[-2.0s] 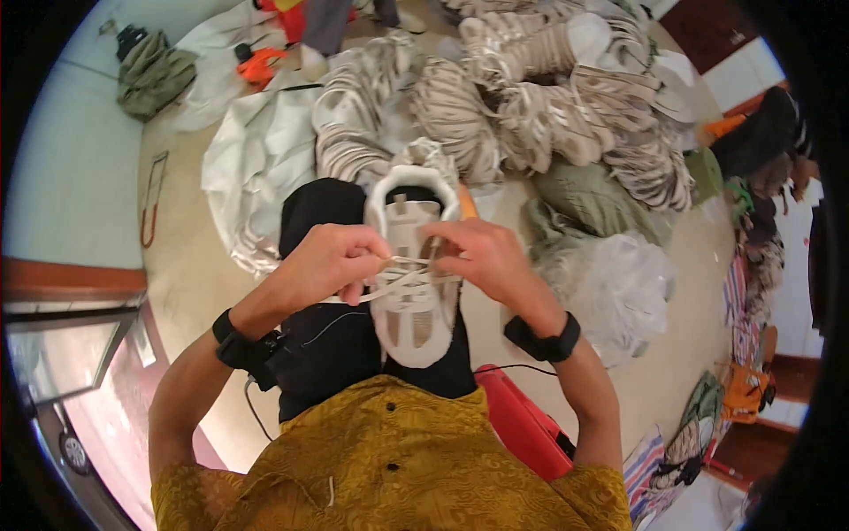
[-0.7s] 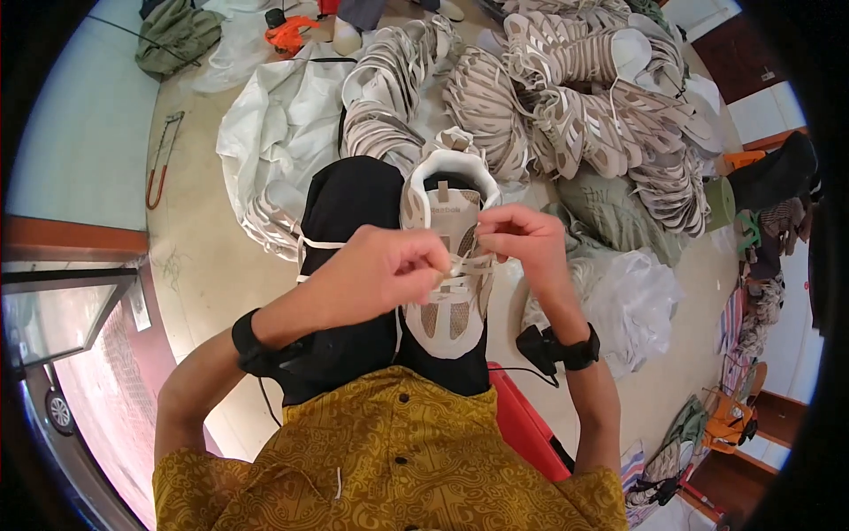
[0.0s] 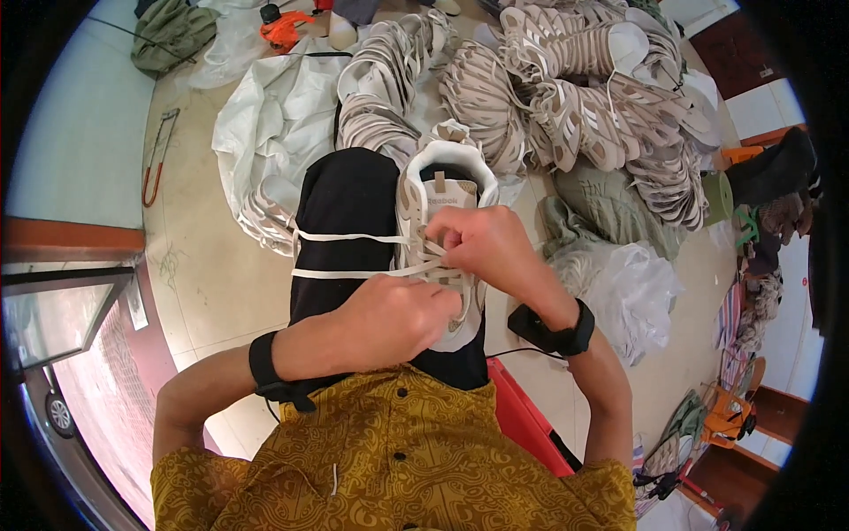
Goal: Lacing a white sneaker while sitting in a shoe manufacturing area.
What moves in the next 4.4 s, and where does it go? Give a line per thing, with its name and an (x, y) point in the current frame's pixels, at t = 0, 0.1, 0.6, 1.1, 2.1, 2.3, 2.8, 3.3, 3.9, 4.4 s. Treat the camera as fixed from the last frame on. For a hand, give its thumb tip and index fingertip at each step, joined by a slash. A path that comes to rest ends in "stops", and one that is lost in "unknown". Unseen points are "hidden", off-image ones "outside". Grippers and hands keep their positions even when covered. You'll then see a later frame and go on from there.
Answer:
white and beige sneaker: (444, 242) (443, 241) (444, 244) (444, 243) (446, 240) (446, 240) (445, 241) (447, 241) (464, 242) (466, 240)
flat white shoelace: (427, 260) (427, 259) (439, 255) (437, 262) (446, 242) (439, 244) (438, 241) (443, 246) (456, 241) (463, 243)
left hand: (436, 320)/(436, 314) (438, 310)/(441, 304) (423, 226)/(426, 230) (423, 179)/(441, 194) (162, 183)/(162, 174) (297, 232)/(293, 211) (414, 280)/(416, 265) (415, 259)/(415, 256) (408, 253)/(414, 242) (414, 241)/(432, 237)
right hand: (447, 251)/(437, 232) (452, 246)/(439, 225) (463, 270)/(466, 255) (469, 249)/(477, 253) (650, 237)/(652, 234) (572, 235)/(575, 211) (471, 242)/(458, 227) (474, 234)/(465, 223) (490, 238)/(481, 225) (526, 222)/(519, 209)

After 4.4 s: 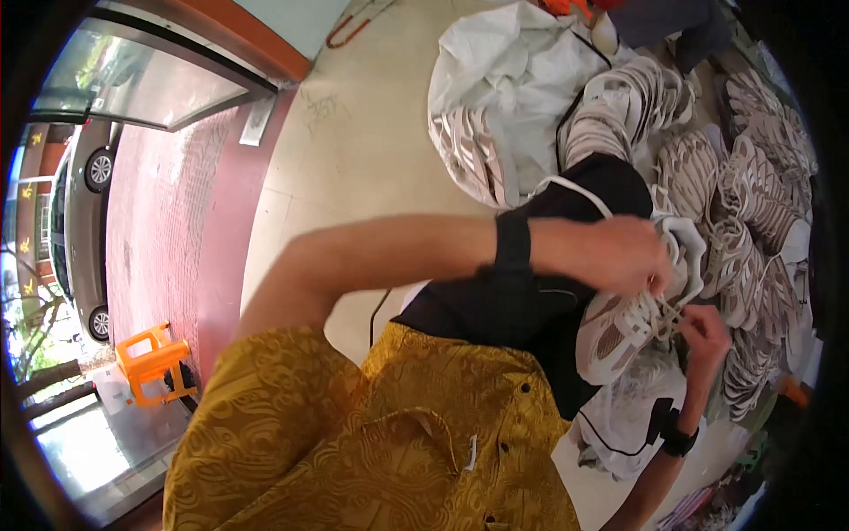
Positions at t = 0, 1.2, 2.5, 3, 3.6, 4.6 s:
left hand: (636, 283)/(645, 290) (410, 253)/(405, 249) (623, 244)/(626, 238) (622, 242)/(625, 237) (613, 206)/(611, 199) (603, 189)/(607, 182)
right hand: (686, 325)/(691, 314) (696, 341)/(699, 331) (718, 361)/(724, 353) (726, 367)/(732, 358) (716, 379)/(722, 370) (716, 350)/(725, 337)

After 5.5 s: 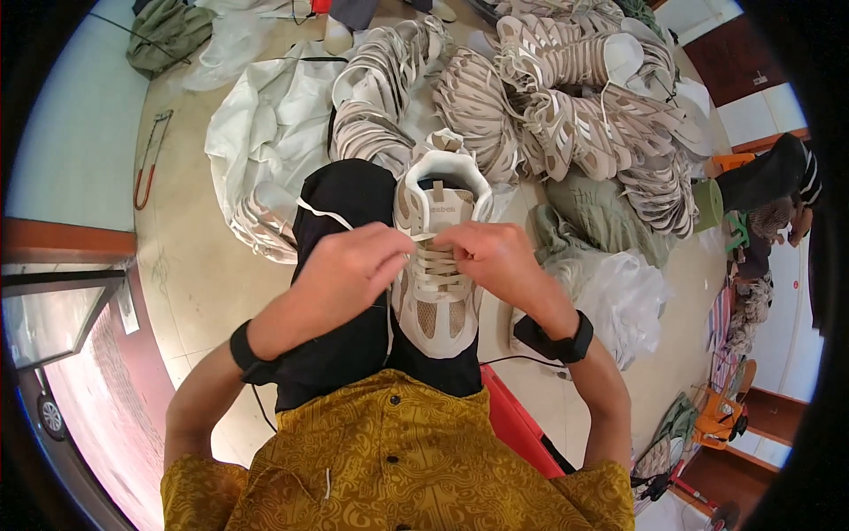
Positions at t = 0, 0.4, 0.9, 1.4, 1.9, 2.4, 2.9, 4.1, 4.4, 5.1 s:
flat white shoelace: (432, 247) (430, 255) (434, 258) (435, 254) (436, 251) (435, 252) (439, 252) (459, 250) (453, 253) (435, 247)
left hand: (401, 260)/(406, 248) (407, 270)/(413, 259) (402, 262)/(410, 250) (394, 251)/(399, 232) (393, 243)/(392, 237) (368, 228)/(368, 225) (345, 205)/(348, 196) (442, 252)/(447, 242) (424, 281)/(438, 261) (433, 342)/(448, 316)
right hand: (462, 248)/(443, 239) (436, 288)/(416, 270) (467, 283)/(458, 254) (469, 278)/(459, 254) (464, 266)/(464, 256) (467, 259)/(467, 220) (495, 260)/(498, 224) (480, 231)/(474, 199) (477, 268)/(474, 240) (469, 260)/(455, 240)

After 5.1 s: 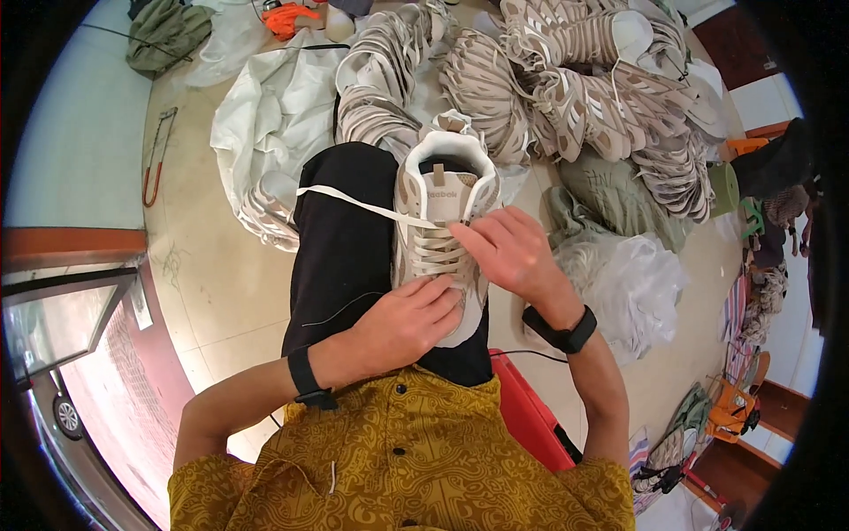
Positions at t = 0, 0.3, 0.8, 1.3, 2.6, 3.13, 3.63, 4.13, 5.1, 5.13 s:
flat white shoelace: (439, 231) (444, 234) (448, 231) (441, 229) (445, 227) (444, 225) (441, 224) (451, 226) stops
left hand: (439, 330)/(455, 303) (424, 328)/(447, 311) (384, 223)/(391, 209) (354, 227)/(357, 225) (375, 223)/(373, 217) (427, 303)/(446, 253) (423, 298)/(438, 252) (411, 295)/(431, 245) (422, 291)/(443, 246) (420, 291)/(442, 245)
right hand: (476, 244)/(460, 223) (492, 246)/(485, 219) (510, 217)/(498, 195) (505, 202)/(487, 182) (539, 192)/(527, 181) (472, 256)/(462, 237) (466, 262)/(455, 243) (494, 251)/(489, 232) (487, 232)/(484, 201) (497, 233)/(496, 205)

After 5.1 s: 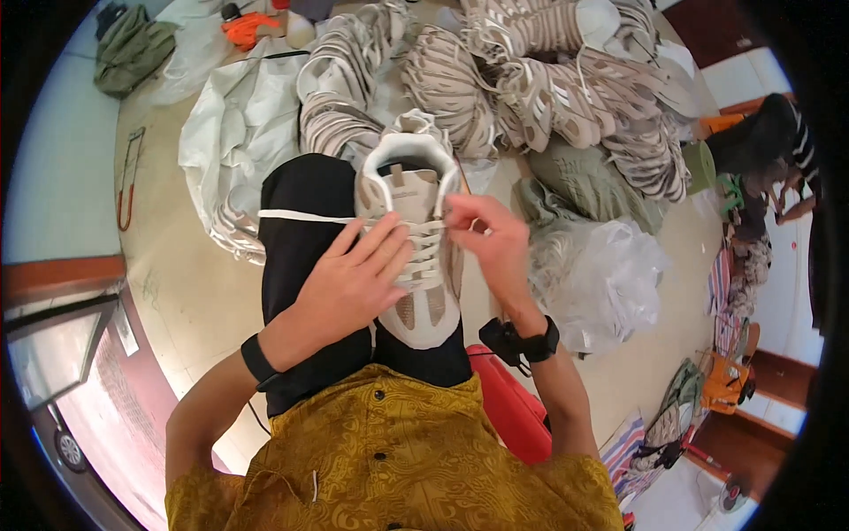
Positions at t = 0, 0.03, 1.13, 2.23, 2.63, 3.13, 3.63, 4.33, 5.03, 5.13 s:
flat white shoelace: (421, 230) (424, 230) (411, 222) (411, 222) (411, 222) (411, 222) (411, 222) (412, 214) (434, 222) (437, 223)
left hand: (395, 296)/(412, 250) (393, 296)/(410, 249) (255, 316)/(249, 281) (356, 452)/(355, 446) (309, 414)/(307, 408) (273, 329)/(272, 323) (252, 287)/(257, 274) (234, 279)/(239, 267) (266, 221)/(279, 219) (272, 216)/(286, 212)
right hand: (457, 231)/(451, 201) (468, 232)/(465, 203) (440, 301)/(441, 300) (337, 324)/(332, 322) (338, 317)/(332, 314) (460, 307)/(456, 297) (428, 285)/(424, 284) (420, 276)/(423, 276) (436, 259)/(439, 254) (438, 253)/(442, 243)

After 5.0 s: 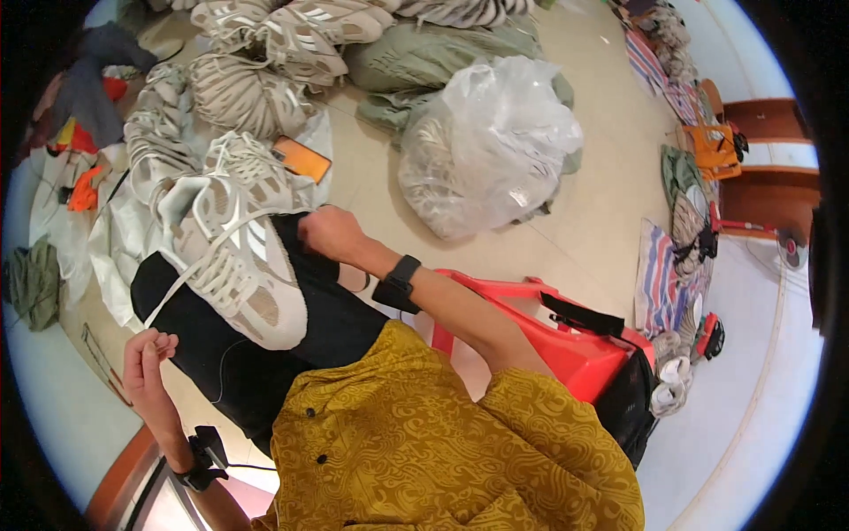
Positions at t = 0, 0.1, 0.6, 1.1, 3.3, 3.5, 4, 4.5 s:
flat white shoelace: (218, 250) (216, 251) (160, 273) (188, 265) (100, 357) (113, 359) (124, 342) (115, 373)
left hand: (146, 342)/(154, 332) (144, 337)/(151, 325) (183, 306)/(169, 282) (188, 303)/(181, 295) (145, 430)/(147, 423) (147, 438)/(147, 429) (133, 416)/(132, 414) (138, 387)/(143, 376)
right hand: (311, 244)/(312, 237) (300, 241)/(299, 229) (292, 205)/(277, 183) (298, 203)/(295, 201) outside outside outside (379, 36)/(355, 10)

